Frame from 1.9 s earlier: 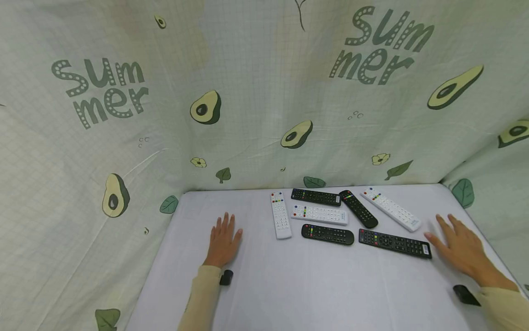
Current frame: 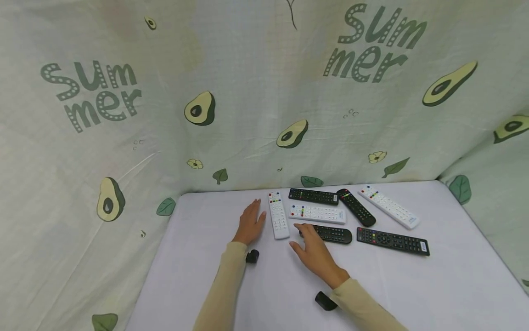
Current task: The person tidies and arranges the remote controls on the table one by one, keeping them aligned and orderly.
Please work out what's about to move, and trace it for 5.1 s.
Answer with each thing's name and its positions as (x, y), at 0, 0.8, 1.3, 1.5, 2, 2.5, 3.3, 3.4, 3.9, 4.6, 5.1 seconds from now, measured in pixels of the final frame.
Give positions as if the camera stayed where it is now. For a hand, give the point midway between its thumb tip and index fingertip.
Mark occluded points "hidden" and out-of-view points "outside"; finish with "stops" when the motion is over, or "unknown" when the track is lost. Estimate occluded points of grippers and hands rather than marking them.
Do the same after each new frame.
white remote control: (279, 215) (279, 215) (279, 215) (279, 215) (276, 218) (270, 227) (252, 245) (249, 246) (239, 250) (231, 253) (229, 255)
right hand: (294, 237) (286, 232) (284, 229) (284, 230) (283, 234) (279, 243) (260, 262) (258, 264) (246, 267) (235, 271) (231, 271)

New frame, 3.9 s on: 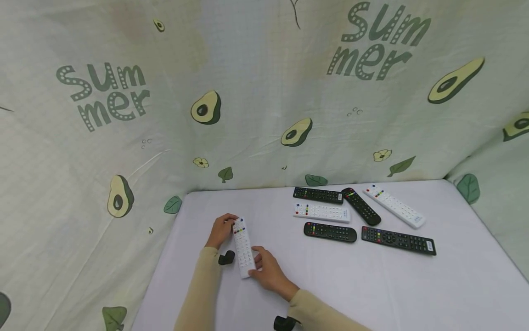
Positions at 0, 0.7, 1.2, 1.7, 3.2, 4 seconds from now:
white remote control: (244, 247) (236, 249) (234, 251) (236, 250) (234, 243) (234, 243)
left hand: (235, 221) (232, 223) (232, 224) (238, 223) (302, 230) (308, 234)
right hand: (251, 264) (239, 267) (236, 267) (242, 265) (358, 232) (357, 238)

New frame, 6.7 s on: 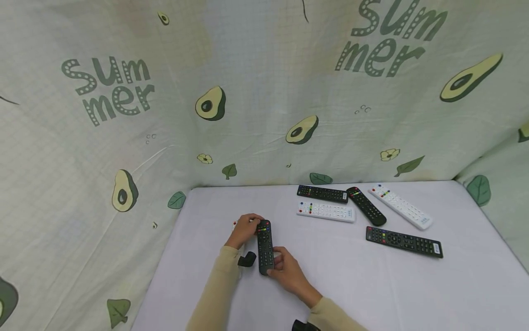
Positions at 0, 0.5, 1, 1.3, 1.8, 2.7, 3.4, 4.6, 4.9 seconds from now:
white remote control: (326, 211) (326, 211) (326, 211) (326, 211) (326, 211) (326, 211) (325, 211) (303, 235) (297, 241)
left hand: (262, 222) (259, 224) (260, 226) (261, 227) (279, 217) (300, 213) (301, 214) (279, 216) (276, 217)
right hand: (271, 264) (261, 260) (259, 259) (262, 258) (299, 235) (356, 214) (354, 215) (324, 249) (315, 260)

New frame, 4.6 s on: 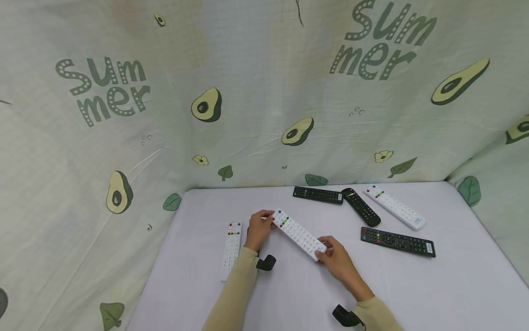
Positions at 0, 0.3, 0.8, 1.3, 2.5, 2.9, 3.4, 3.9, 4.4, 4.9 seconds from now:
white remote control: (299, 235) (293, 242) (282, 250) (276, 255) (281, 255) stops
left hand: (275, 217) (272, 218) (272, 219) (272, 221) (296, 223) (325, 230) (345, 237) (353, 238) (363, 241) (364, 241)
right hand: (320, 250) (311, 260) (295, 272) (284, 274) (333, 250) (385, 243) (436, 244) (446, 245) (440, 247) (431, 249)

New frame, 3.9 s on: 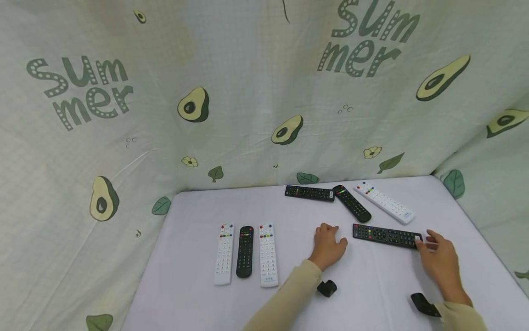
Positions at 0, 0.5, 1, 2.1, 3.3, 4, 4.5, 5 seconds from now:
long black remote control: (388, 236) (388, 236) (382, 238) (332, 241) (299, 253) stops
left hand: (345, 235) (355, 238) (356, 238) (310, 221) (290, 225) (294, 225) (294, 212) (289, 197)
right hand: (434, 238) (428, 240) (421, 243) (355, 259) (309, 275) (306, 274) (330, 231) (338, 205)

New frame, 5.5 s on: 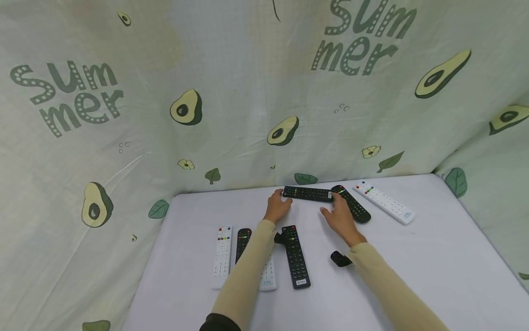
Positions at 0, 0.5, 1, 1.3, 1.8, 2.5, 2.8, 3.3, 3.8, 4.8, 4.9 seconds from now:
slim black remote control: (308, 194) (307, 197) (304, 202) (302, 204) (307, 212) (322, 228) (325, 236) (323, 249) (319, 259) stops
left hand: (287, 195) (288, 195) (282, 198) (279, 201) (283, 205) (296, 215) (303, 217) (311, 219) (318, 226) (319, 219) (319, 217)
right hand: (331, 202) (331, 200) (330, 205) (330, 206) (339, 218) (353, 245) (351, 259) (340, 274) (334, 281) (377, 221) (378, 218)

